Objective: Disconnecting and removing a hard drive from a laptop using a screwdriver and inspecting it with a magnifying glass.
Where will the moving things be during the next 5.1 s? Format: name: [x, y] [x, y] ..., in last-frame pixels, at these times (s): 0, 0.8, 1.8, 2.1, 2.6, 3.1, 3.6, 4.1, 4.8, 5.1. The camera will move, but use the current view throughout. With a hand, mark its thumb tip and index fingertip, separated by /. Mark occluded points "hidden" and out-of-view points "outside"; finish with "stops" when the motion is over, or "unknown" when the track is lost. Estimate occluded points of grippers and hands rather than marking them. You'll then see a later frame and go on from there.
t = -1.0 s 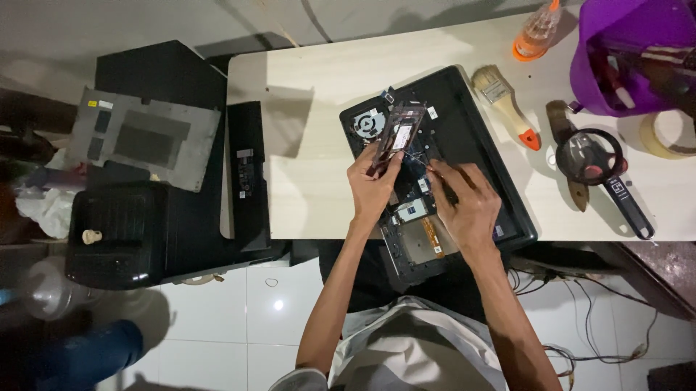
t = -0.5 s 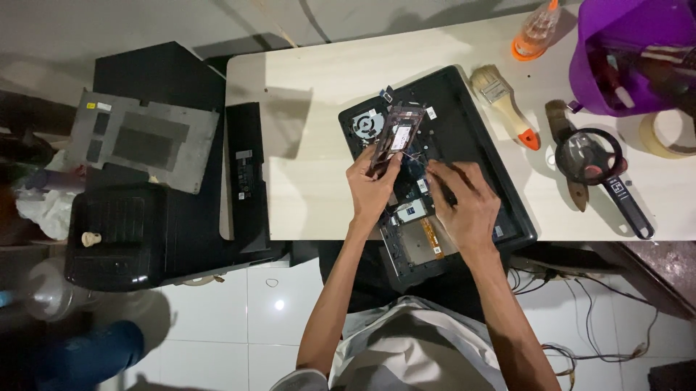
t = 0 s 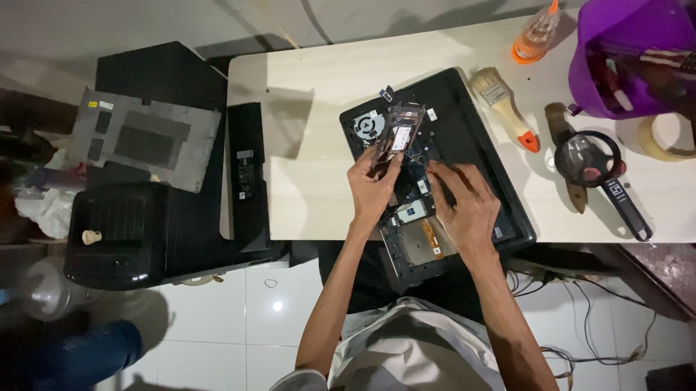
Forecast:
hard drive in metal caddy: [399, 137] [369, 138] [315, 150] [311, 149] [304, 146] [312, 153] [312, 156] stops
small screwdriver: [438, 179] [410, 172] [356, 170] [357, 170] [357, 167] [363, 168] [364, 168] [366, 169] [361, 173] [363, 174]
left hand: [399, 154]/[398, 146] [372, 158]/[370, 152] [322, 169]/[322, 170] [323, 166]/[320, 162] [320, 164]/[310, 156] [322, 168]/[316, 163] [313, 177]/[298, 166] [309, 185]/[294, 175] [331, 170]/[329, 163] [332, 171]/[334, 169]
right hand: [432, 176]/[431, 166] [406, 173]/[403, 166] [356, 175]/[351, 166] [359, 174]/[353, 166] [361, 174]/[356, 168] [369, 172]/[365, 168] [371, 174]/[366, 169] [371, 175]/[367, 171] stops

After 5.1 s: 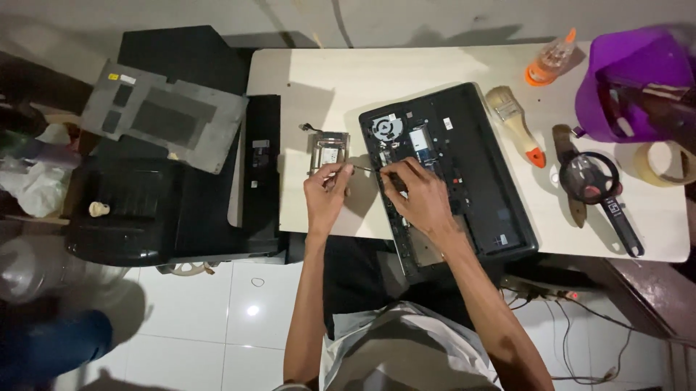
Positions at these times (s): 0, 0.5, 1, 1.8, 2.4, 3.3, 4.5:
small screwdriver: [381, 173] [381, 177] [387, 185] [386, 186] [397, 190] [627, 221] [564, 222]
black magnifying glass: [602, 195] [602, 195] [602, 195] [602, 195] [602, 195] [605, 202] [546, 204]
left hand: [349, 168]/[351, 166] [360, 172]/[367, 174] [373, 178]/[381, 180] [378, 186]/[385, 183] [382, 189]/[387, 188] [383, 187]/[383, 194] [382, 189]/[381, 195]
right hand: [386, 177]/[385, 171] [384, 179]/[383, 172] [389, 180]/[386, 175] [389, 186]/[389, 184] [395, 189]/[388, 186] [601, 210]/[618, 218] [547, 218]/[559, 217]

